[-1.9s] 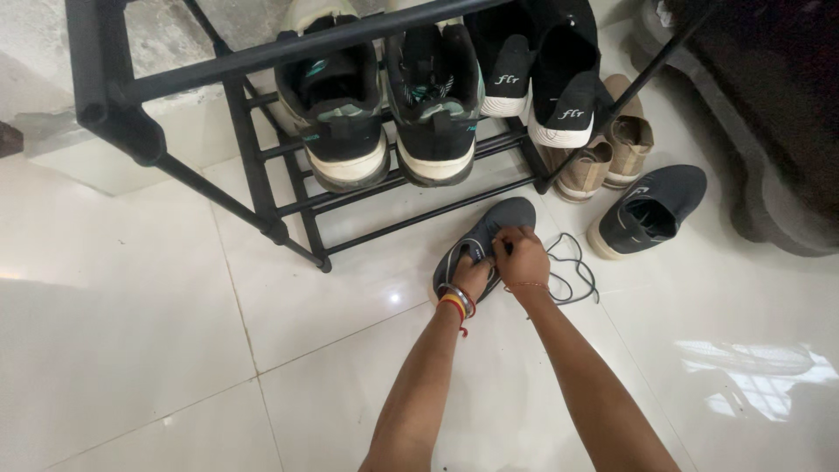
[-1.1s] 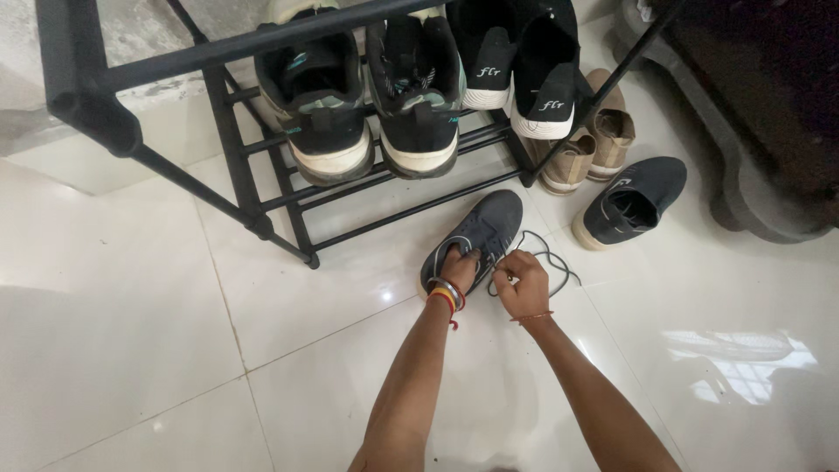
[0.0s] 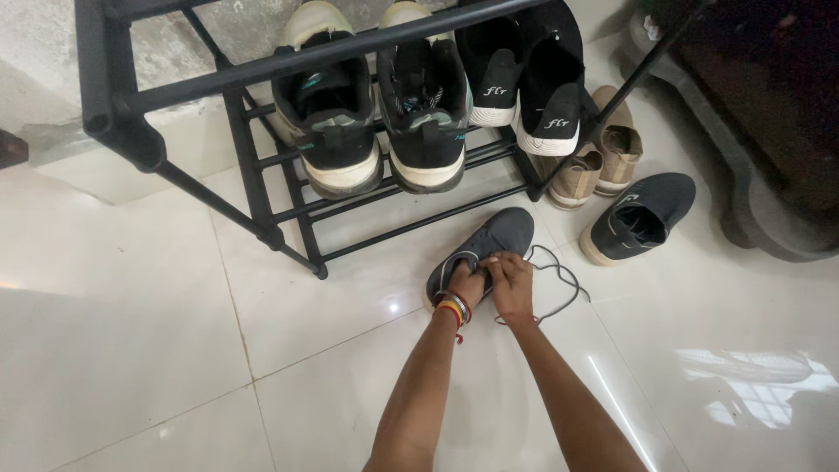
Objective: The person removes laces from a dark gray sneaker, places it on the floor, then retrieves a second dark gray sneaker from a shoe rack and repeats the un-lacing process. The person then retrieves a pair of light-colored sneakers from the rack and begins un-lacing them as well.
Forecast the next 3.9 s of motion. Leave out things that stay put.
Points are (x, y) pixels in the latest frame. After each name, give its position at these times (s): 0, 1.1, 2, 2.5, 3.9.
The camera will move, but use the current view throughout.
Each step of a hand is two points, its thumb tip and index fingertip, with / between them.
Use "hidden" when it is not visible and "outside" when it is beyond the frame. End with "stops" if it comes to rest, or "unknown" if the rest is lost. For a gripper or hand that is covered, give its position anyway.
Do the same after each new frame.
right hand: (493, 260)/(485, 261) (483, 257)/(483, 255) (494, 254)/(505, 243) (490, 247)/(493, 236) (504, 242)/(506, 222)

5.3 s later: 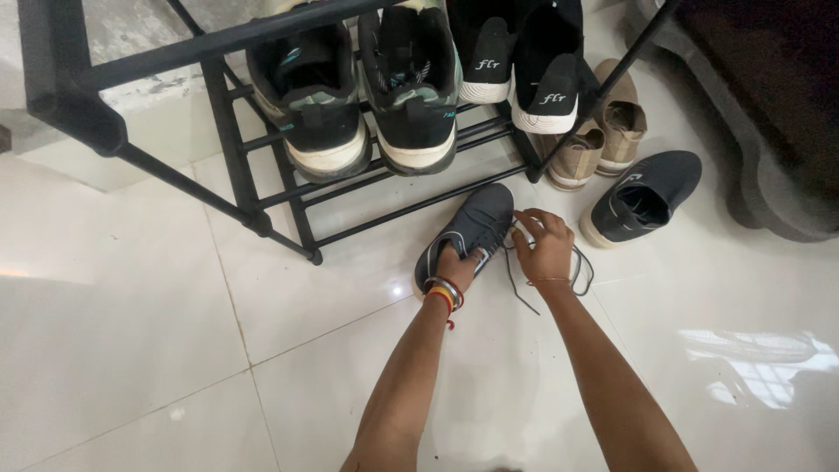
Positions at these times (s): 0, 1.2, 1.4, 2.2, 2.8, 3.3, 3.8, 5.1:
dark gray shoelace: (572, 266) (571, 244) (591, 260) (588, 259) (577, 261) (585, 250) (583, 262) (538, 265)
left hand: (480, 249)/(464, 237) (482, 249)/(466, 235) (481, 250)/(465, 237) (486, 251)/(469, 238) (493, 258)/(472, 240) (481, 267)/(461, 245) (483, 253)/(469, 237) (522, 315)/(526, 255)
right hand: (517, 235)/(517, 215) (552, 245)/(561, 224) (515, 231)/(511, 212) (532, 235)/(532, 237) (543, 236)/(536, 236) (566, 225)/(560, 226) (539, 238)/(543, 241) (540, 288)/(540, 274)

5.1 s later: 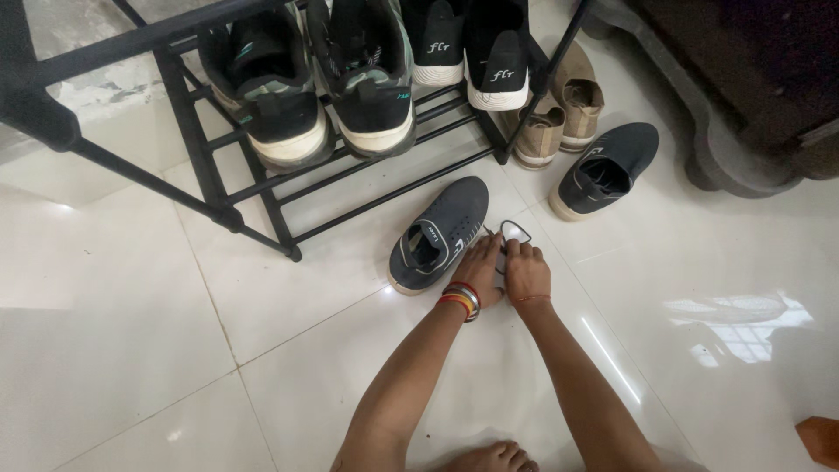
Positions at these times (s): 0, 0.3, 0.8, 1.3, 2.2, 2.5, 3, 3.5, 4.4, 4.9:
dark gray sneaker: (440, 233) (440, 233) (440, 233) (440, 233) (448, 217) (444, 212) (444, 219) (445, 217) stops
dark gray shoelace: (510, 241) (505, 241) (501, 257) (458, 221) (416, 230) (418, 232) (423, 237) hidden hidden hidden
left hand: (499, 291)/(497, 232) (498, 289)/(497, 235) (494, 291)/(498, 242) (462, 246)/(445, 204) (406, 241)/(400, 207) (402, 238)/(395, 211) (409, 238)/(397, 216) (408, 239)/(397, 218) (419, 232)/(424, 231) (407, 234)/(420, 220)
right hand: (514, 263)/(513, 249) (507, 273)/(505, 257) (500, 260)/(509, 257) (444, 220)/(451, 217) (430, 246)/(421, 236) (432, 247)/(428, 245) (445, 228)/(436, 218) (429, 244)/(415, 232) (435, 248)/(434, 234) (433, 260)/(424, 253)

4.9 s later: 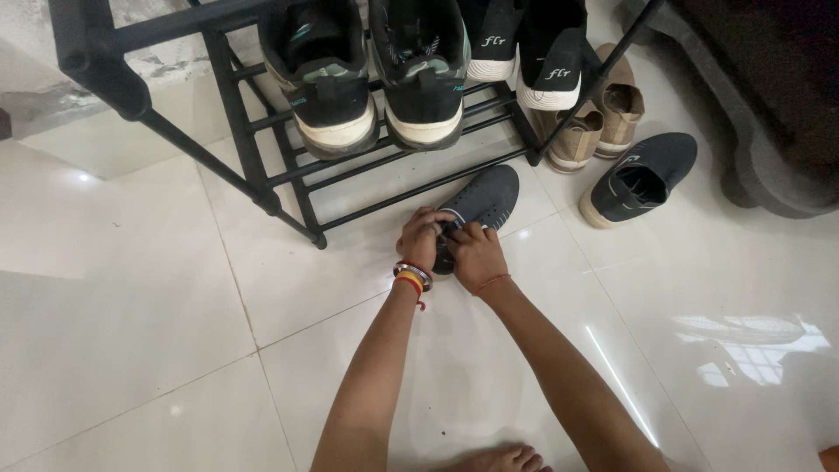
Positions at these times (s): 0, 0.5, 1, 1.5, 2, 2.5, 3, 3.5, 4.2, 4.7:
dark gray sneaker: (475, 211) (476, 210) (477, 210) (479, 210) (483, 209) (481, 208) (481, 213) (479, 217) (495, 226) (529, 210)
dark gray shoelace: hidden (447, 239) (457, 233) (455, 231) (462, 232) (463, 231) (633, 170) stops
left hand: (437, 230)/(451, 217) (440, 238)/(453, 212) (446, 236)/(445, 214) (441, 232)/(446, 212) (438, 240)/(452, 224) (449, 246)/(457, 217) (450, 238)/(444, 203) (444, 240)/(440, 211) (452, 251)/(455, 219) (475, 243)/(488, 203)
right hand: (460, 258)/(451, 250) (468, 250)/(461, 222) (468, 250)/(473, 204) (468, 252)/(459, 228) (464, 245)/(478, 218) (472, 245)/(477, 224) (468, 262)/(483, 240) (484, 271)/(478, 246) (482, 286)/(496, 270) (516, 272)/(526, 258)

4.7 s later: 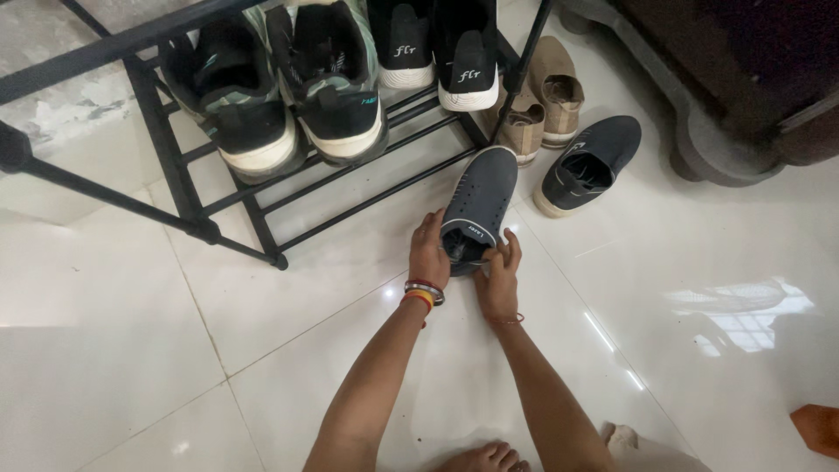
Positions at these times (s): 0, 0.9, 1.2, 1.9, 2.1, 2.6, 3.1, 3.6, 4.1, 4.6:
dark gray sneaker: (477, 210) (534, 166) (552, 148) (549, 133) (561, 125) (573, 118) (577, 135) stops
left hand: (433, 247)/(440, 206) (485, 220)/(491, 178) (502, 208)/(508, 165) (530, 214)/(507, 176) (532, 214)/(518, 169) (530, 204)/(522, 158) (491, 253)/(501, 230) (476, 267)/(487, 243) (463, 262)/(479, 227) (447, 226)/(468, 175)
right hand: (478, 270)/(484, 256) (496, 253)/(540, 214) (507, 246)/(543, 220) (530, 224)/(519, 219) (525, 222)/(531, 208) (500, 233)/(534, 195) (505, 251)/(511, 221) (480, 262)/(490, 229) (471, 261)/(486, 215) (460, 224)/(478, 159)

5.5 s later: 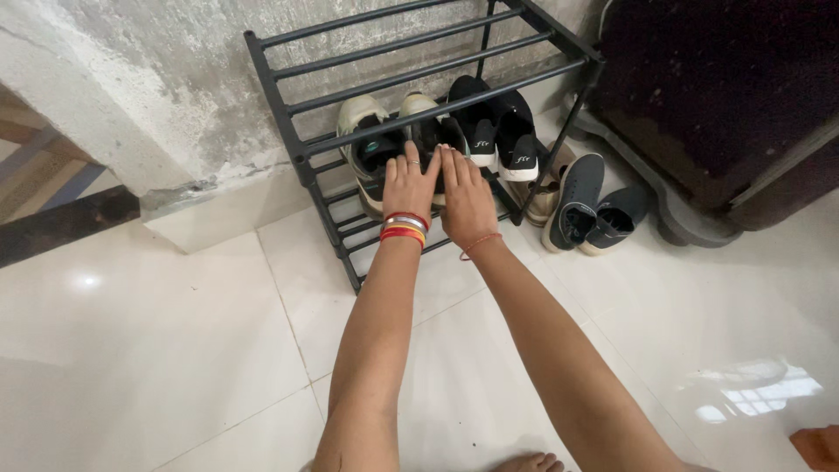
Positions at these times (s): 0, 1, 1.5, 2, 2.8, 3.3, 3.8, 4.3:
light green and black sneaker: (371, 147) (376, 146) (375, 152) (374, 192) (409, 223) (442, 242) (450, 243) (454, 247)
light green and black sneaker: (434, 136) (435, 138) (434, 136) (439, 163) (470, 214) (492, 238) (500, 240) (505, 242)
left hand: (417, 199)/(436, 147) (414, 193)/(429, 150) (429, 209)/(436, 179) (445, 239)/(450, 217) (456, 289)/(461, 277) (480, 308)/(482, 298) (490, 311)/(490, 306) (495, 314)/(497, 304)
right hand: (446, 208)/(446, 144) (447, 210)/(446, 171) (452, 219)/(451, 191) (473, 242)/(464, 223) (481, 289)/(475, 277) (504, 306)/(499, 298) (512, 311)/(510, 304) (513, 315)/(513, 305)

